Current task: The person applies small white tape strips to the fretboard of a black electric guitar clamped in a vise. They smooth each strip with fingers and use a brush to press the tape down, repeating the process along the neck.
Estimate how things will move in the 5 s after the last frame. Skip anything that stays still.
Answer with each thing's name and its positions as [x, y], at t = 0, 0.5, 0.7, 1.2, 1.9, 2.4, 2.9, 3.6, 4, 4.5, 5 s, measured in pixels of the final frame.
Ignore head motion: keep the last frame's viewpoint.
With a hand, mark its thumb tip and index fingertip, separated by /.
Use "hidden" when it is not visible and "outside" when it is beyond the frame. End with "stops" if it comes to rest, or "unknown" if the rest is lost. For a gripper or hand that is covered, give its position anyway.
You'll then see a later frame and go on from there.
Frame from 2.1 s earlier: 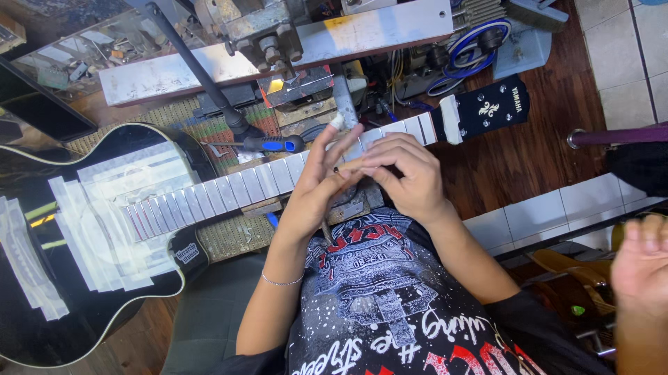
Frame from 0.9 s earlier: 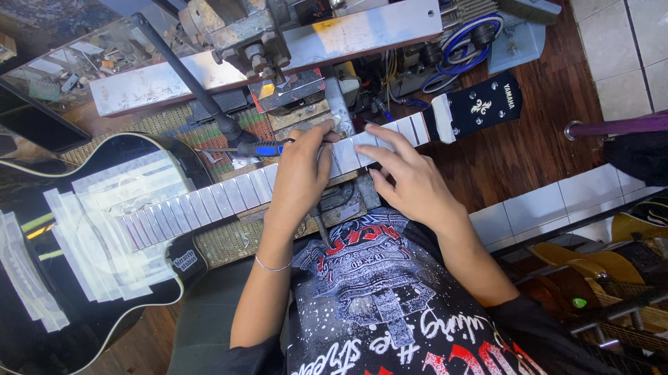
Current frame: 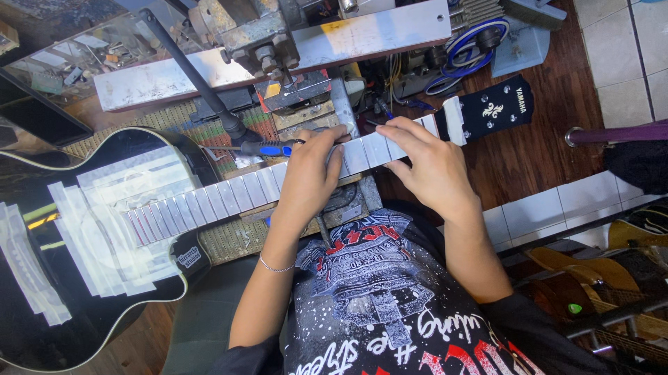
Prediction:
black Yamaha guitar: [192, 208] [192, 208] [192, 208] [192, 208] [166, 218] [167, 218] [190, 216] [194, 216] [198, 214] stops
left hand: [338, 151]/[349, 133] [344, 140]/[356, 126] [345, 142]/[356, 124] [348, 144]/[356, 125] [312, 138]/[319, 122] [310, 140]/[315, 124] [352, 131]/[364, 120] [377, 121]/[376, 128] [379, 119]/[374, 126] [365, 116]/[372, 117] [347, 126]/[359, 123]
right hand: [390, 164]/[378, 130] [395, 167]/[381, 135] [390, 170]/[380, 129] [410, 146]/[387, 156] [374, 156]/[368, 181] [388, 149]/[380, 166] [420, 138]/[415, 164] [429, 134]/[422, 160] [432, 132]/[422, 154] [431, 133]/[416, 149] [430, 133]/[410, 148]

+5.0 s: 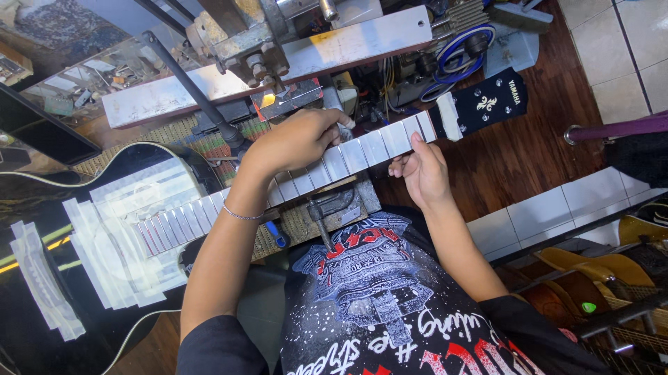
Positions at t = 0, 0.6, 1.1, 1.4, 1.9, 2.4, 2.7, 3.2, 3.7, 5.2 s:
wide white tape strip: [353, 156] [353, 156] [353, 156] [353, 156] [353, 156] [353, 156] [353, 156] [353, 156] [357, 151] [372, 175]
narrow white tape strip: hidden hidden hidden [365, 204] [402, 171] [404, 167] [401, 162] stops
left hand: [333, 130]/[345, 127] [338, 138]/[342, 135] [351, 178]/[354, 173] [362, 209]/[361, 203] [347, 131]/[356, 120] [350, 133]/[358, 125] [349, 138]/[358, 129] [344, 132]/[344, 128] [350, 135]/[355, 117] [373, 198]/[379, 195]
right hand: [415, 134]/[397, 149] [414, 135]/[397, 152] [382, 187]/[378, 165] [363, 205]/[364, 206] [398, 150]/[392, 166] [413, 145]/[394, 163] [429, 145]/[405, 155] [428, 140]/[413, 149] [435, 129]/[418, 140] [377, 180]/[363, 172]

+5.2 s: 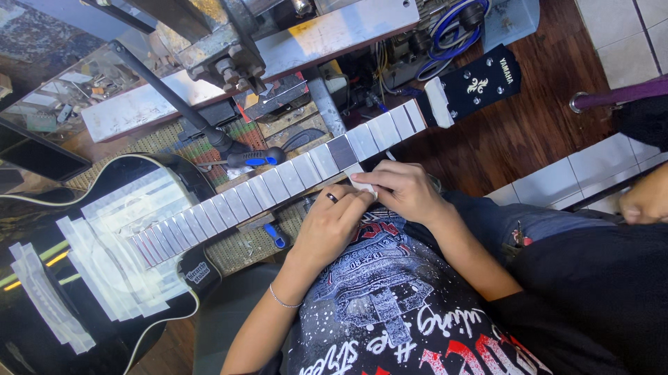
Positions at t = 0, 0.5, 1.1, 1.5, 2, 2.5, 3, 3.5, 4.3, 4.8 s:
wide white tape strip: [360, 180] [357, 182] [364, 192] [354, 168] [350, 155] [348, 158] [361, 154] [349, 205] [342, 156] [343, 154]
left hand: [365, 202]/[370, 198] [368, 201]/[372, 195] [366, 189]/[367, 185] [347, 152]/[339, 145] [339, 134]/[330, 122] [337, 135]/[328, 119] [326, 155]/[310, 143] [367, 188]/[362, 163] [340, 136]/[338, 119] [339, 132]/[328, 101]
right hand: [367, 182]/[352, 175] [368, 183]/[355, 176] [372, 198]/[368, 193] [362, 187]/[365, 159] [360, 171]/[370, 159] [357, 172]/[367, 163] [387, 160]/[403, 146] [370, 187]/[366, 163] [352, 171]/[354, 185] [355, 167]/[354, 182]

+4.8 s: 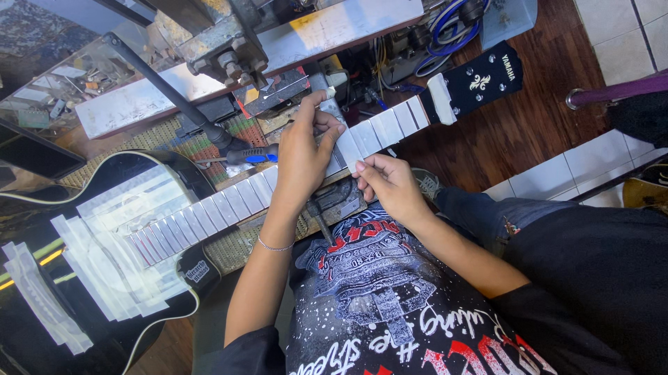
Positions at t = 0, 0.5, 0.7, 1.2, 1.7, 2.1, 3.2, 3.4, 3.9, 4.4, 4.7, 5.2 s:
left hand: [341, 128]/[330, 97] [344, 128]/[332, 97] [342, 128]/[326, 91] [341, 127]/[329, 104] [340, 127]/[328, 105] [341, 133]/[335, 104] [342, 136]/[351, 109] [351, 156]/[356, 109] [342, 132]/[363, 109] [356, 157]/[351, 102] [358, 162]/[346, 102] [354, 151]/[350, 101]

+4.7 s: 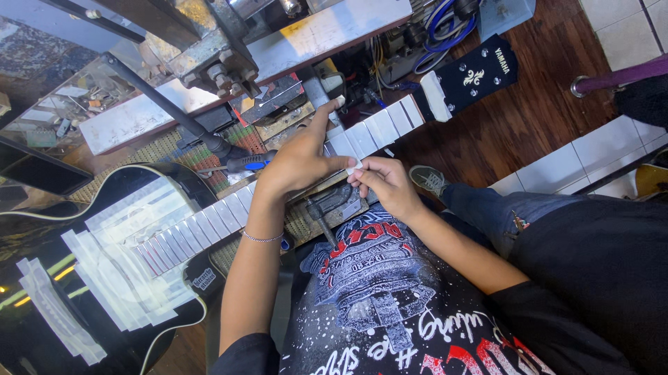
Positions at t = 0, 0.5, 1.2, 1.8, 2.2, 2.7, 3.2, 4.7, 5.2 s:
small razor blade: hidden hidden [351, 210] [367, 212] [352, 156] [331, 143] [328, 143] [329, 148] [338, 161]
left hand: [353, 164]/[338, 105] [348, 154]/[342, 103] [356, 168]/[344, 105] [330, 141]/[355, 114] [332, 128]/[342, 106] [334, 134]/[338, 104] [332, 132]/[336, 106] stops
right hand: [356, 171]/[352, 182] [357, 166]/[354, 181] [355, 210]/[349, 204] [361, 220]/[363, 217] [355, 155]/[354, 148] [338, 146]/[336, 142] [338, 147]/[333, 141] [342, 154]/[339, 152] [349, 168]/[347, 167]

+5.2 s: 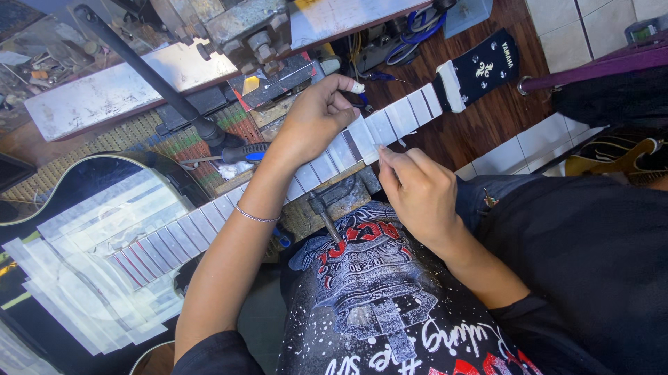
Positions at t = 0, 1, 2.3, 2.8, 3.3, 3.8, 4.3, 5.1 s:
narrow white tape strip: hidden [371, 136] [355, 96] [350, 93] [367, 140] [369, 141] [370, 141] [351, 141]
small razor blade: [378, 149] [354, 200] [356, 201] [361, 198] [366, 199] stops
left hand: [354, 114]/[357, 91] [385, 145]/[403, 138] [355, 76]/[352, 71] [340, 71]/[343, 67] [358, 126]/[361, 79] [377, 155]/[358, 89] [364, 122]/[358, 87] [330, 109]/[325, 82]
right hand: [383, 157]/[380, 155] [359, 199]/[352, 194] [358, 202]/[357, 200] [356, 202]/[356, 198] [383, 159]/[373, 153] [382, 159]/[372, 156] [384, 157]/[374, 156] [368, 158]/[365, 158]

